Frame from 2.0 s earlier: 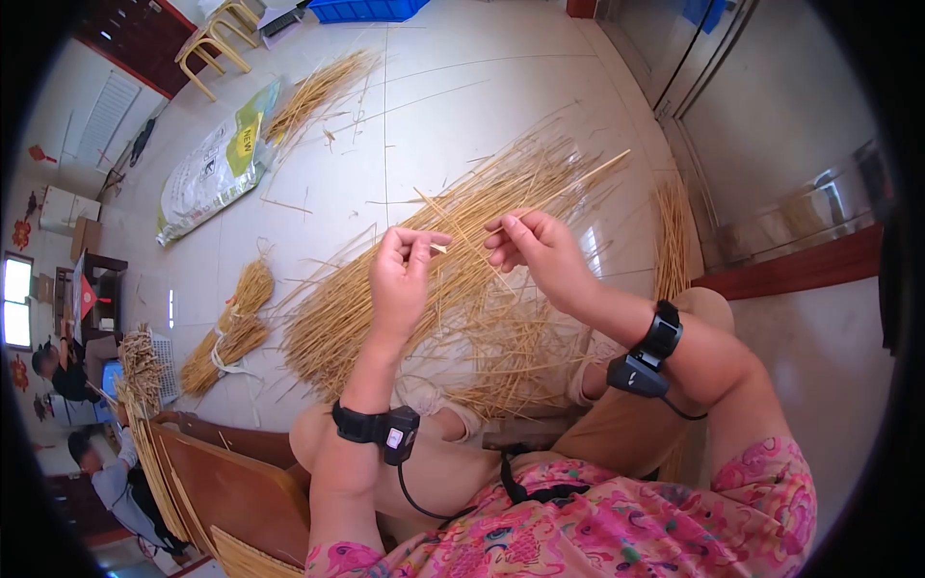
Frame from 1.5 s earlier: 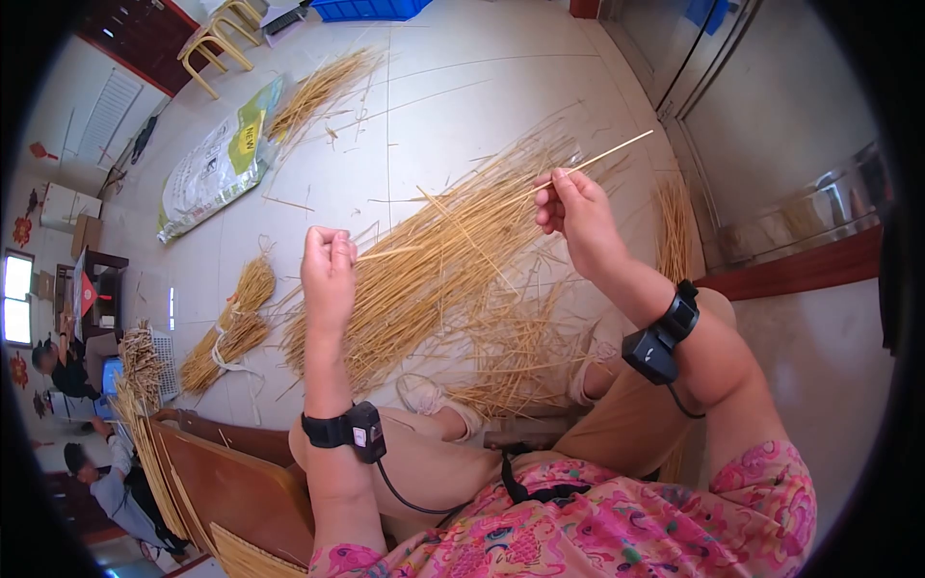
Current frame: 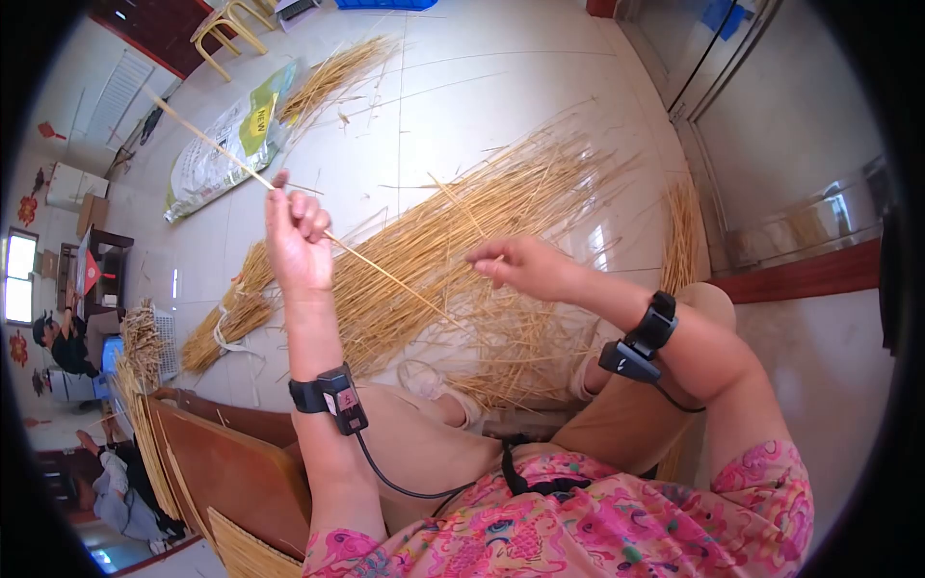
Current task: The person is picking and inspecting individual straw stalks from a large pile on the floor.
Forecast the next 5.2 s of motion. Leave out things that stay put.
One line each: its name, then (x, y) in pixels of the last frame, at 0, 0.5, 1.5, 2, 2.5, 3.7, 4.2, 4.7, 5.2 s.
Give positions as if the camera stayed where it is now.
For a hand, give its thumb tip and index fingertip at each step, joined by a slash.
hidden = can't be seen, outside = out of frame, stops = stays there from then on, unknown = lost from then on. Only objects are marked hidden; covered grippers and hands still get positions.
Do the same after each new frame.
long straw stalk: (296, 207) (395, 212) (723, 291) hidden hidden hidden hidden hidden hidden
left hand: (273, 190)/(287, 172) (375, 180)/(392, 162) (423, 288)/(421, 285) (417, 307)/(411, 307) (408, 305)/(405, 300) (380, 269)/(380, 267) (475, 284)/(467, 275) (496, 237)/(503, 245) (556, 269)/(548, 254)
right hand: (478, 265)/(473, 263) (459, 324)/(464, 328) (712, 398)/(712, 395) (712, 391)/(714, 390) (530, 257)/(532, 250) (525, 270)/(524, 253) (545, 241)/(550, 226) (561, 227)/(570, 214) (563, 201)/(577, 198)

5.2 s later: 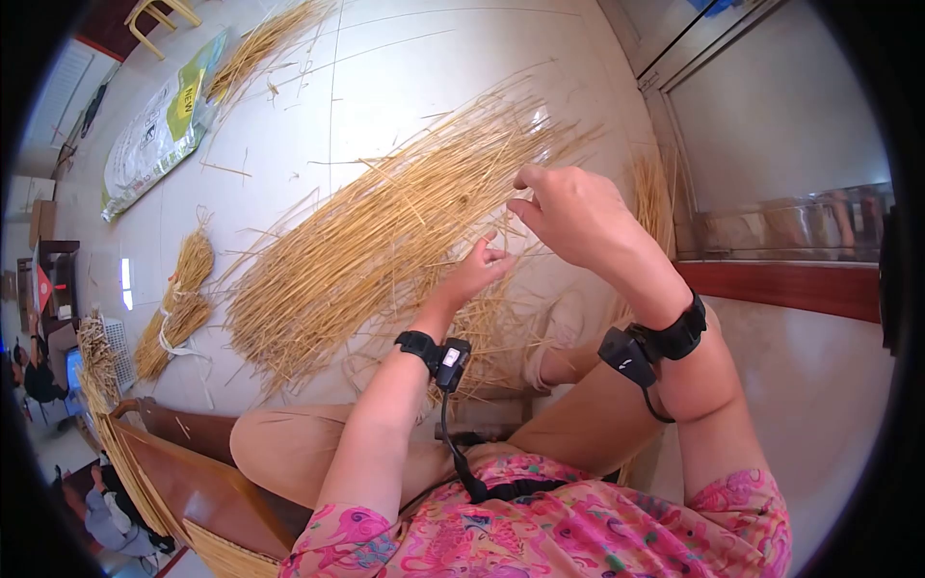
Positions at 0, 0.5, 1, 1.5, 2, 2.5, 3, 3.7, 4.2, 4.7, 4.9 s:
bent straw stalk: (422, 195) (387, 164) (361, 184) (393, 133) (428, 103) hidden hidden hidden hidden hidden hidden
left hand: (507, 260)/(497, 239) (477, 259)/(475, 280) (428, 316)/(424, 313) (313, 233)/(321, 249) (256, 286)/(274, 320) (371, 312)/(356, 319) (427, 319)/(423, 278) (463, 347)/(466, 346) (478, 302)/(484, 284) (474, 298)/(481, 267) (463, 356)/(477, 324)
right hand: (518, 202)/(537, 196) (494, 219)/(514, 212) (442, 254)/(451, 250) (477, 184)/(493, 188) (534, 153)/(542, 158) (522, 260)/(513, 260) (493, 267)/(484, 250) (519, 229)/(521, 210) (525, 214)/(529, 192) (532, 206)/(537, 185) (523, 215)/(531, 197)

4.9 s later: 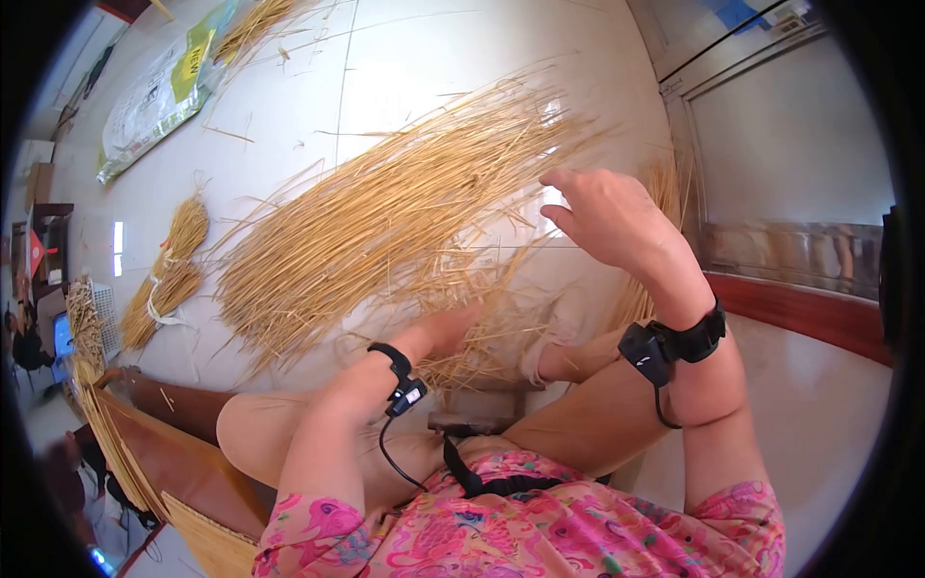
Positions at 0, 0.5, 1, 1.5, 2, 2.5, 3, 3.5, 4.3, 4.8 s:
long straw stalk: hidden hidden hidden hidden (456, 81) (674, 106) (642, 106) (597, 100) (660, 108) (656, 106)
left hand: (463, 345)/(479, 313) (472, 330)/(475, 320) (331, 236)/(329, 232) (327, 224)/(325, 222) (262, 216)/(254, 219) (358, 208)/(365, 185) (422, 258)/(435, 248) (444, 245)/(449, 234) (303, 204)/(309, 219) (379, 235)/(369, 205)
right hand: (553, 209)/(561, 191) (537, 217)/(544, 197) (531, 215)/(534, 189) (521, 205)/(525, 180) (498, 222)/(499, 194) (611, 118)/(589, 135) (654, 85)/(629, 100) (519, 163)/(500, 184) (644, 108)/(619, 119) (640, 104)/(617, 117)

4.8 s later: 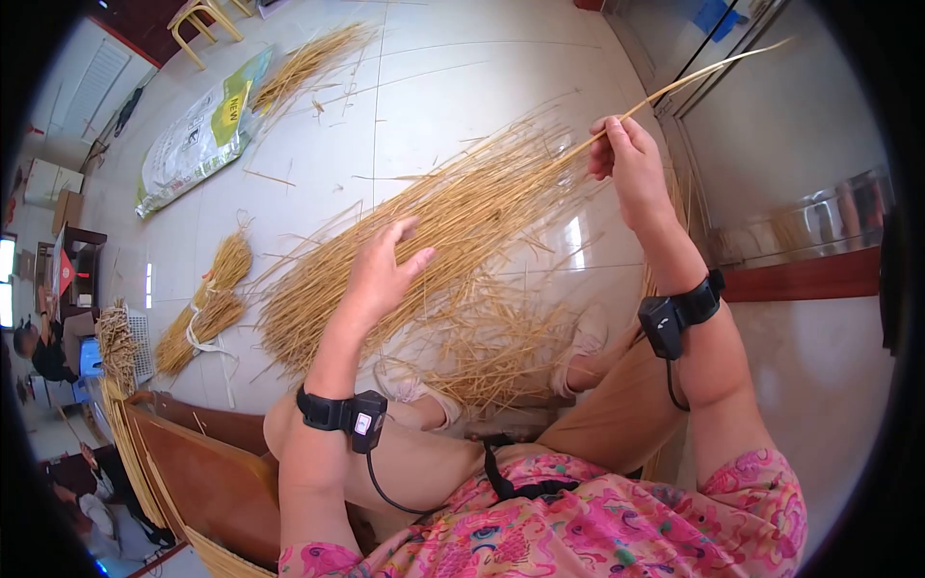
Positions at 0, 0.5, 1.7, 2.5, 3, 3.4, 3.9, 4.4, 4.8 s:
long straw stalk: (622, 118) (570, 133) (591, 111) (615, 146) (595, 149) (581, 160) (586, 157) (600, 158) (585, 149)
left hand: (422, 244)/(412, 222) (467, 256)/(472, 246) (473, 260)/(467, 232) (454, 245)/(450, 225) (457, 243)/(453, 220) (448, 228)/(447, 230) (306, 198)/(316, 202) (471, 265)/(472, 227) (428, 243)/(423, 234)
right hand: (609, 120)/(594, 133) (518, 189)/(517, 202) (482, 229)/(476, 233) (493, 212)/(474, 215) (521, 186)/(502, 196) (503, 204)/(487, 216) (559, 162)/(544, 173) (525, 179)/(507, 191) (521, 182)/(502, 195)

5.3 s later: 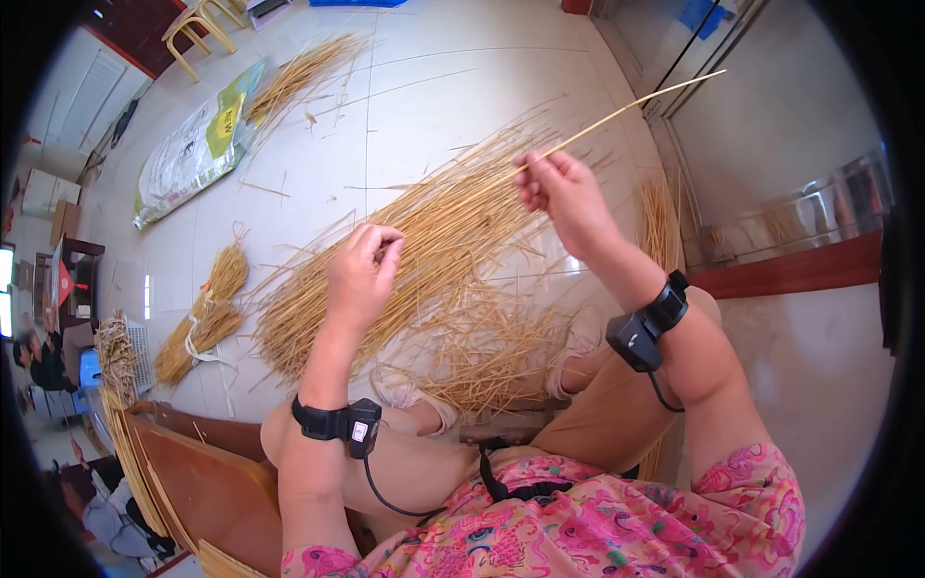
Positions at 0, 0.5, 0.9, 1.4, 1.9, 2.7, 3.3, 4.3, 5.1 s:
long straw stalk: (581, 133) (603, 166) (615, 174) (607, 167) (602, 188) (580, 139) (606, 135) (568, 136) (583, 136)
left hand: (399, 244)/(399, 238) (435, 253)/(435, 246) (429, 256)/(430, 253) (433, 259)/(429, 257) (392, 231)/(394, 229) (434, 270)/(435, 267) (357, 228)/(364, 227) (447, 250)/(445, 243) (451, 251)/(448, 247)
right hand: (533, 155)/(519, 166) (469, 230)/(461, 234) (463, 238)/(457, 243) (462, 241)/(458, 249) (474, 222)/(465, 228) (467, 237)/(457, 239) (498, 193)/(487, 194) (468, 230)/(462, 233) (471, 234)/(464, 236)

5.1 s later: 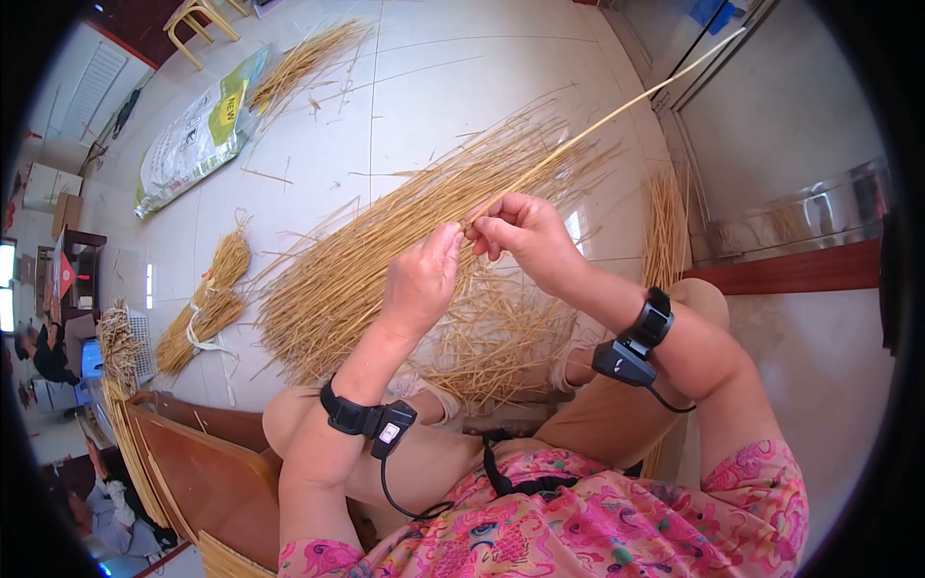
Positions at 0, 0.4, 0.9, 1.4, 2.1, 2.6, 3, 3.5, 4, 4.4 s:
long straw stalk: (597, 124) (595, 125) (622, 125) (619, 116) (640, 137) (585, 134) (593, 113) (621, 105) (556, 140) (541, 143)
left hand: (459, 239)/(456, 235) (459, 240)/(456, 229) (462, 246)/(459, 240) (456, 242)/(453, 239) (463, 248)/(457, 251) (446, 238)/(440, 239) (457, 248)/(454, 244) (394, 247)/(394, 230) (428, 235)/(434, 217) (413, 239)/(417, 232)
right hand: (481, 222)/(472, 224) (486, 219)/(478, 221) (478, 233)/(477, 238) (476, 226)/(473, 223) (481, 228)/(481, 230) (467, 261)/(472, 266) (474, 220)/(472, 227) (562, 128)/(547, 140) (523, 157)/(511, 161) (604, 99)/(590, 102)

